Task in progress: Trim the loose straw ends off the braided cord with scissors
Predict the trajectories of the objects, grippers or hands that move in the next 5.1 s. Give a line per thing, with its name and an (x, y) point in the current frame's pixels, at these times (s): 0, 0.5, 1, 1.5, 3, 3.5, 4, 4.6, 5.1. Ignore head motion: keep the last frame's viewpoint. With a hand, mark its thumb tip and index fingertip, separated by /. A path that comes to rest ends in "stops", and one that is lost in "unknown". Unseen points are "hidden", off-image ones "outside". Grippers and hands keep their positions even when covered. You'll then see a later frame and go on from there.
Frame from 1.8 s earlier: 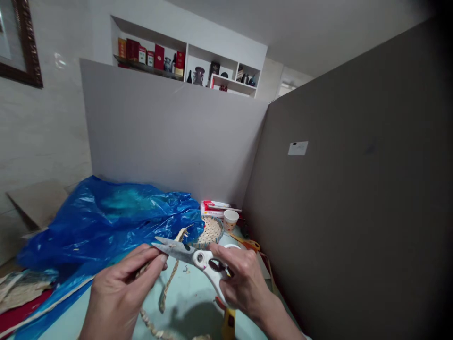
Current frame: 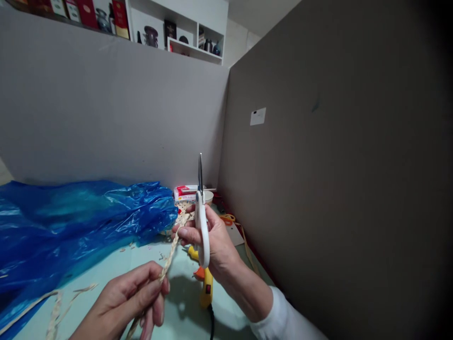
white-handled scissors: (201, 210) (200, 208) (186, 222) (190, 222) (171, 235) (170, 239) (171, 241) (172, 239) (187, 221)
braided straw cord: (170, 257) (172, 257) (164, 255) (165, 251) (125, 227) (127, 221) (126, 223) (135, 224) (147, 231)
right hand: (176, 230)/(189, 212) (176, 233)/(192, 213) (162, 251)/(178, 222) (167, 254)/(172, 219) (186, 249)/(169, 217) (196, 244)/(171, 226) (200, 243)/(173, 224) (195, 249)/(172, 229) (171, 238)/(175, 221)

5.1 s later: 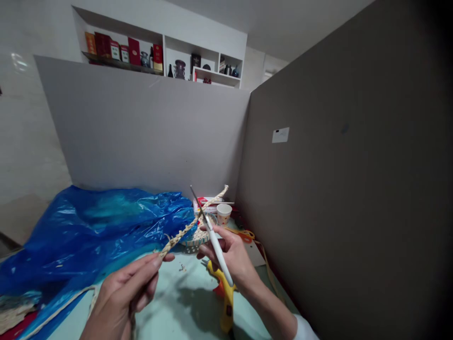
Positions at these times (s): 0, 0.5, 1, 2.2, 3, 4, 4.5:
white-handled scissors: (211, 233) (221, 225) (219, 227) (195, 253) (207, 241) (192, 254) (196, 254)
braided straw cord: (176, 239) (190, 255) (165, 235) (167, 234) (162, 240) (158, 233) (161, 235)
left hand: (165, 255)/(168, 258) (186, 269)/(184, 269) (156, 246)/(160, 257) (163, 253)/(163, 271) (161, 250)/(160, 252) (159, 254)/(157, 246) (162, 257)/(161, 256)
right hand: (196, 248)/(199, 232) (204, 238)/(208, 229) (208, 243)/(211, 229) (214, 264)/(197, 251) (196, 263)/(200, 249) (207, 264)/(196, 241) (217, 263)/(199, 240)

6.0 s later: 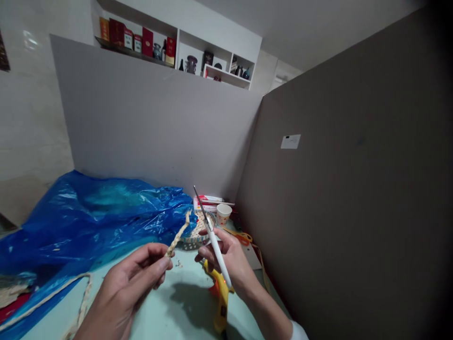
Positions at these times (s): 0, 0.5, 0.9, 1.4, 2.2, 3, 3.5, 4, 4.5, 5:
white-handled scissors: (212, 236) (202, 247) (199, 249) (198, 253) (212, 237) (209, 236) (198, 236) (202, 232) (221, 224) (208, 237)
braided straw cord: (176, 240) (164, 245) (168, 235) (168, 231) (181, 255) (187, 264) (183, 263) (182, 256) (170, 235) (159, 231)
left hand: (172, 255)/(171, 252) (166, 251)/(161, 243) (169, 255)/(164, 242) (165, 255)/(163, 243) (186, 262)/(175, 253) (191, 271)/(175, 269) (184, 269)/(177, 261) (185, 266)/(175, 263) (164, 245)/(157, 247) (158, 245)/(153, 240)
right hand: (193, 253)/(200, 238) (199, 265)/(198, 240) (211, 256)/(201, 235) (215, 254)/(201, 239) (191, 260)/(200, 237) (190, 279)/(193, 243) (182, 269)/(200, 243) (196, 258)/(202, 241) (212, 240)/(216, 218) (202, 256)/(203, 237)

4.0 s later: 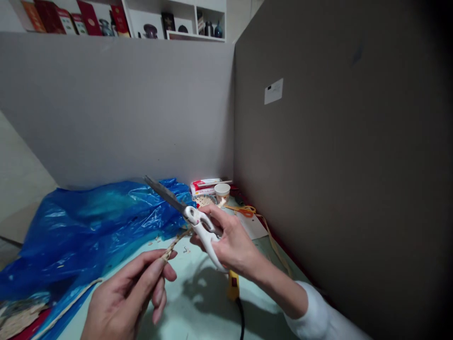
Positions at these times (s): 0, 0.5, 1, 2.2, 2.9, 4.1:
white-handled scissors: (193, 217) (214, 204) (202, 221) (191, 239) (206, 212) (220, 198)
braided straw cord: (172, 247) (152, 230) (141, 229) (152, 222) (152, 233) (176, 247)
left hand: (171, 258)/(167, 255) (142, 243)/(144, 244) (138, 244)/(140, 238) (140, 250)/(138, 244) (142, 248)/(145, 241) unknown
right hand: (191, 244)/(194, 226) (207, 222)/(207, 200) (199, 240)/(197, 222) (207, 240)/(194, 230) (194, 233)/(200, 223) (197, 218)/(209, 204)

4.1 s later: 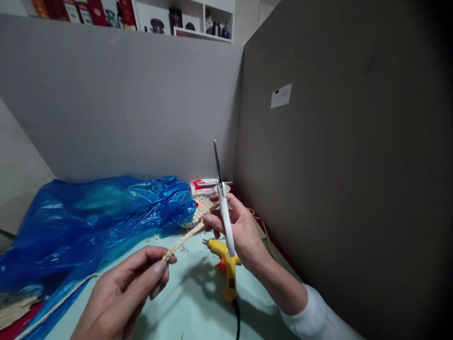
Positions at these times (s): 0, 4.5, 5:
white-handled scissors: (223, 198) (206, 221) (205, 222)
right hand: (200, 218)/(211, 204) (174, 272)/(187, 217) (173, 273)/(189, 215)

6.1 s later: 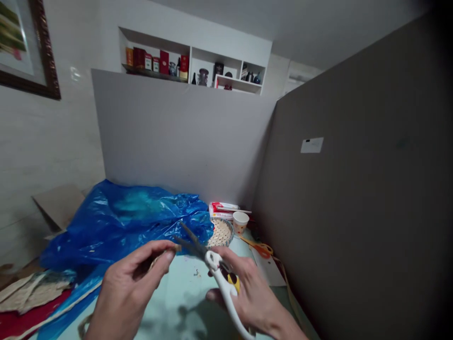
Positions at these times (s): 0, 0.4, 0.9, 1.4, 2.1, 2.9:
white-handled scissors: (213, 262) (207, 269) (201, 269) (195, 276) (195, 277) (196, 280)
left hand: (176, 250)/(173, 249) (177, 255)/(179, 256) (182, 249)/(183, 257) (178, 254)/(176, 252) (179, 255)/(176, 255) (181, 257)/(178, 259)
right hand: (205, 297)/(208, 264) (199, 306)/(201, 261) (184, 303)/(195, 268) (175, 309)/(188, 276) (175, 315)/(187, 277) (180, 316)/(190, 292)

